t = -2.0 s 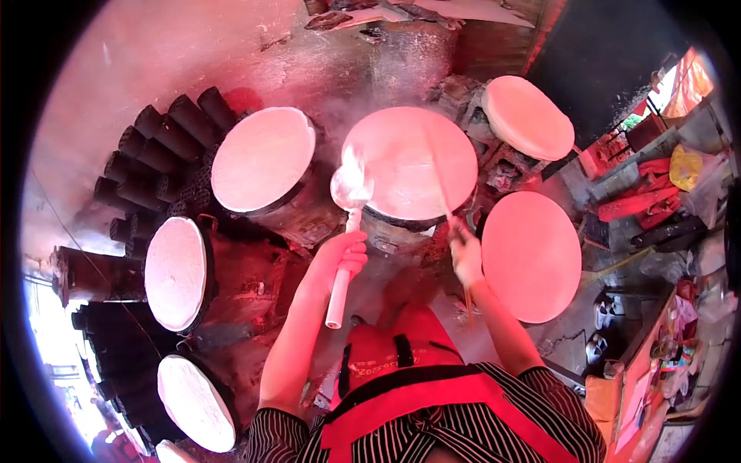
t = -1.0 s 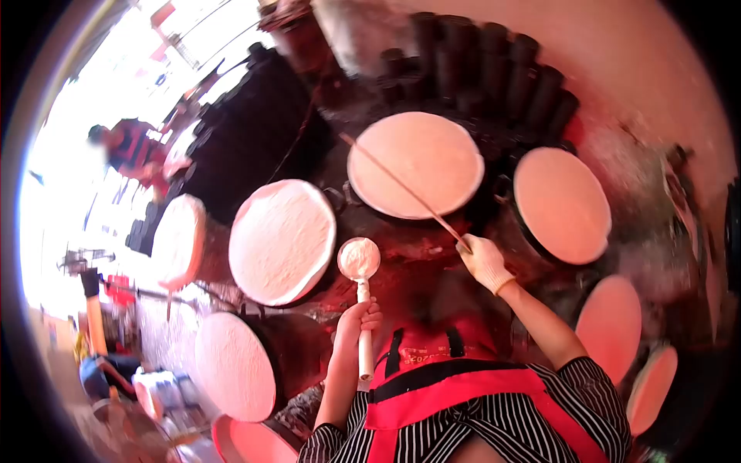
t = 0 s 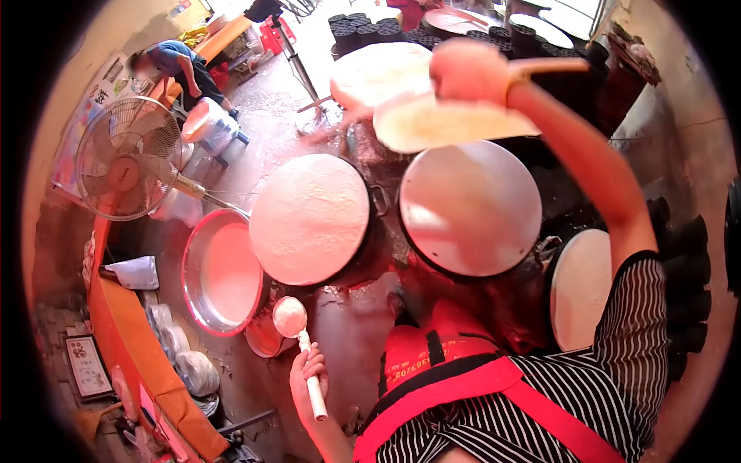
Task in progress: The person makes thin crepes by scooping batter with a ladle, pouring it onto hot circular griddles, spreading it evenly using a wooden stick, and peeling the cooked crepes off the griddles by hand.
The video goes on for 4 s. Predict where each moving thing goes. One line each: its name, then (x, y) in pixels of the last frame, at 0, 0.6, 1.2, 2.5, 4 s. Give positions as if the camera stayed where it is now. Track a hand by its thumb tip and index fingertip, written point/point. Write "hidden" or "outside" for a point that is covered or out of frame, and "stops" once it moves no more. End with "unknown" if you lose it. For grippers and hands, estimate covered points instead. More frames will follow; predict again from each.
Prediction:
ladle with pale handle: (302, 338) (230, 299) (201, 304) (123, 280) (523, 205)
long flat wooden stick: (446, 95) (440, 64) (380, 129) (178, 269) (542, 275)
thin round crepe: (452, 123) (377, 57) (387, 76) stops
left hand: (302, 350)/(310, 344) (231, 311)/(237, 304) (200, 311)/(206, 308) (119, 279)/(126, 280) (510, 228)/(508, 208)
right hand: (447, 85)/(452, 80) (430, 58)/(426, 63) (374, 121)/(372, 128) (224, 286)/(203, 273) (543, 294)/(547, 276)

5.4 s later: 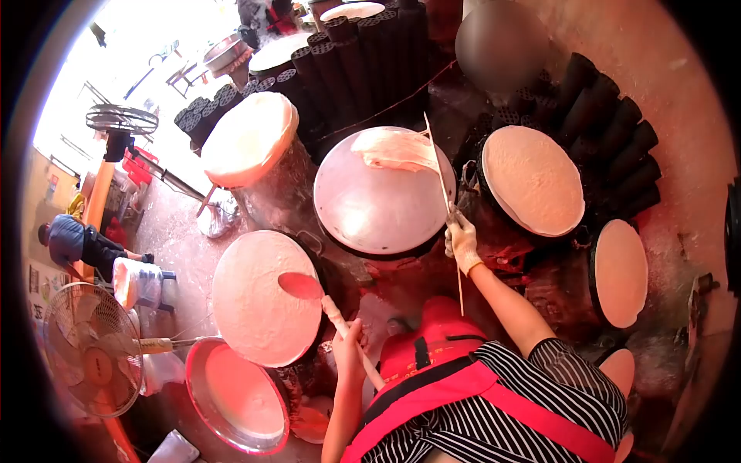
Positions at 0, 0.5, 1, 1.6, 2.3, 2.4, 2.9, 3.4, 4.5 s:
ladle with pale handle: (330, 310) (332, 332) (379, 336) (392, 351) (347, 335) (338, 339) (302, 415) (319, 403) (393, 347)
long flat wooden stick: (446, 208) (425, 193) (429, 195) (443, 163) (440, 231) (456, 254) (321, 242) (399, 281) (457, 195)
left hand: (358, 321)/(357, 326) (354, 330)/(356, 336) (403, 329)/(398, 322) (416, 342)/(407, 336) (375, 344)/(372, 333) (363, 350)/(362, 340) (328, 419)/(325, 413) (343, 410)/(335, 397) (419, 348)/(417, 348)
right hand: (446, 215)/(445, 206) (435, 200)/(428, 193) (448, 196)/(435, 195) (444, 160)/(435, 161) (476, 248)/(464, 245) (493, 274)/(483, 268) (321, 241)/(323, 241) (401, 286)/(397, 283) (470, 208)/(463, 198)

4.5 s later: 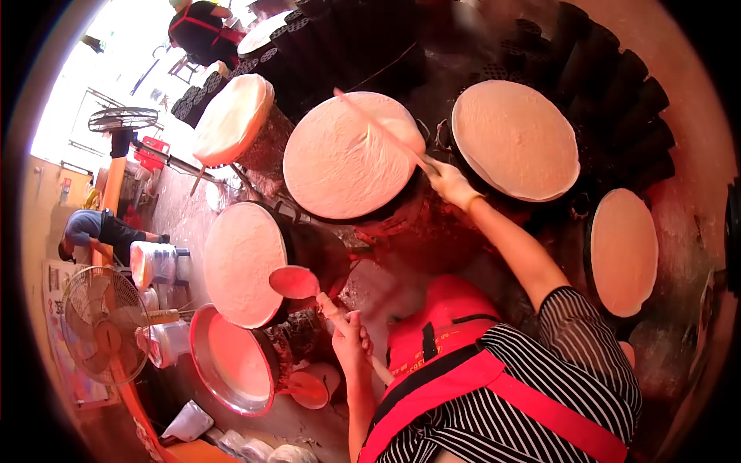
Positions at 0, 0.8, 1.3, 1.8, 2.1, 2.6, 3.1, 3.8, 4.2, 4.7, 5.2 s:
ladle with pale handle: (330, 311) (337, 283) (324, 236) (310, 230) (310, 280) (329, 291) (381, 220) (224, 233) (183, 250) (199, 239) (450, 58)
long flat wooden stick: (411, 155) (403, 188) (421, 199) (409, 180) (384, 243) (417, 148) (462, 68) (235, 18) (244, 83) (282, 100) (544, 96)
thin round crepe: (514, 140) (514, 140) (514, 140) (514, 140) (514, 140) (514, 140) (517, 133) (266, 67) (208, 97) (231, 116) (231, 116)
left hand: (356, 315)/(357, 315) (345, 295)/(351, 293) (335, 244)/(335, 252) (320, 246)/(316, 253) (317, 284)/(310, 293) (327, 301)/(333, 302) (377, 235)/(391, 232) (228, 237)/(232, 239) (187, 258)/(191, 255) (201, 249)/(207, 249) (445, 74)/(435, 70)
right hand: (425, 167)/(420, 158) (409, 198)/(407, 190) (430, 209)/(425, 200) (416, 188)/(412, 181) (398, 261)/(399, 246) (449, 184)/(458, 183) (516, 120)/(513, 119) (233, 42)/(228, 31) (235, 89)/(236, 93) (280, 110)/(281, 118) (597, 182)/(592, 158)

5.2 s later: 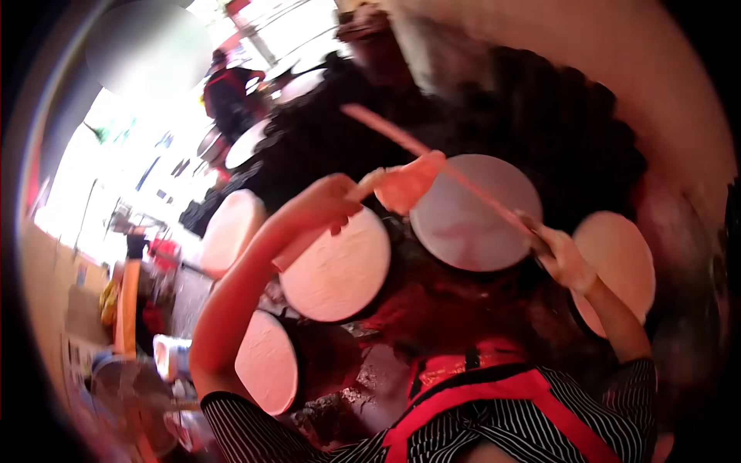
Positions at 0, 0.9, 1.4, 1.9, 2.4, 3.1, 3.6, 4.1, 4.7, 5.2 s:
ladle with pale handle: (365, 191) (496, 137) (407, 265) (379, 297) (408, 314) (433, 343) (431, 353) (407, 318) (339, 364) (375, 355)
long flat wooden stick: (465, 183) (539, 231) (503, 224) (505, 233) (529, 219) (507, 208) (508, 223) (529, 293) (424, 258) (453, 289)
left hand: (361, 210)/(357, 205) (504, 147)/(497, 143) (424, 281)/(419, 293) (397, 313)/(398, 313) (430, 321)/(428, 318) (455, 341)/(453, 340) (454, 358)/(451, 355) (420, 335)/(423, 330) (355, 381)/(359, 376) (386, 374)/(390, 368)
right hand: (535, 243)/(525, 223) (538, 241)/(534, 229) (504, 221)/(501, 219) (503, 239)/(504, 232) (533, 230)/(528, 220) (520, 210)/(513, 213) (527, 232)/(516, 229) (551, 322)/(545, 311) (424, 262)/(425, 257) (452, 292)/(450, 283)

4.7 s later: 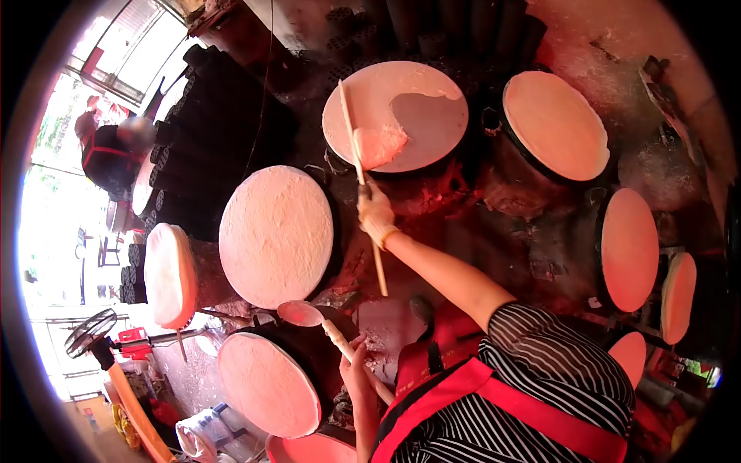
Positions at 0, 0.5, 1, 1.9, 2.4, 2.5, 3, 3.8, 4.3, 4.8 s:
ladle with pale handle: (336, 338) (365, 305) (422, 249) (419, 224) (422, 235) (423, 234) (391, 171) (364, 231) (456, 191) (539, 125)
long flat wooden stick: (361, 183) (408, 193) (470, 161) (477, 131) (469, 147) (463, 135) (497, 162) (463, 173) (588, 90) (622, 102)
left hand: (362, 346)/(363, 339) (390, 320)/(390, 311) (449, 262)/(447, 259) (439, 236)/(437, 243) (440, 244)/(438, 248) (440, 245)/(438, 250) (401, 174)/(402, 182) (375, 241)/(380, 247) (461, 208)/(466, 209) (544, 132)/(543, 135)
right hand: (362, 186)/(361, 182) (409, 195)/(401, 190) (485, 164)/(472, 164) (479, 133)/(474, 131) (473, 154)/(465, 146) (471, 140)/(463, 136) (502, 171)/(498, 162) (470, 184)/(468, 173) (599, 124)/(596, 124) (620, 114)/(618, 119)

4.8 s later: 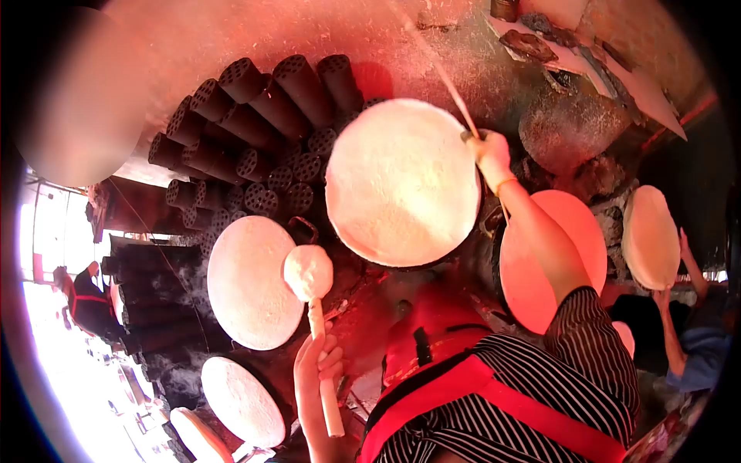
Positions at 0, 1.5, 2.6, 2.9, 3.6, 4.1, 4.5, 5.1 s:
ladle with pale handle: (316, 322) (433, 255) (323, 220) (294, 299) (298, 326) (334, 342) (350, 361) (359, 356)
long flat wooden stick: (463, 113) (615, 207) (452, 250) (409, 217) (435, 240) (447, 232) (445, 214) (492, 223)
thin round crepe: (403, 182) (667, 241) hidden hidden hidden hidden hidden hidden
left hand: (319, 334)/(328, 323) (430, 266)/(438, 257) (327, 226)/(325, 235) (311, 308)/(308, 318) (317, 333)/(319, 339) (350, 343)/(355, 337) (371, 361)/(377, 355) (381, 370)/(384, 356)
right hand: (465, 136)/(467, 140) (627, 253)/(632, 242) (446, 261)/(454, 246) (405, 223)/(404, 217) (449, 256)/(443, 241) (471, 244)/(459, 235) (478, 213)/(467, 213) (506, 232)/(496, 225)

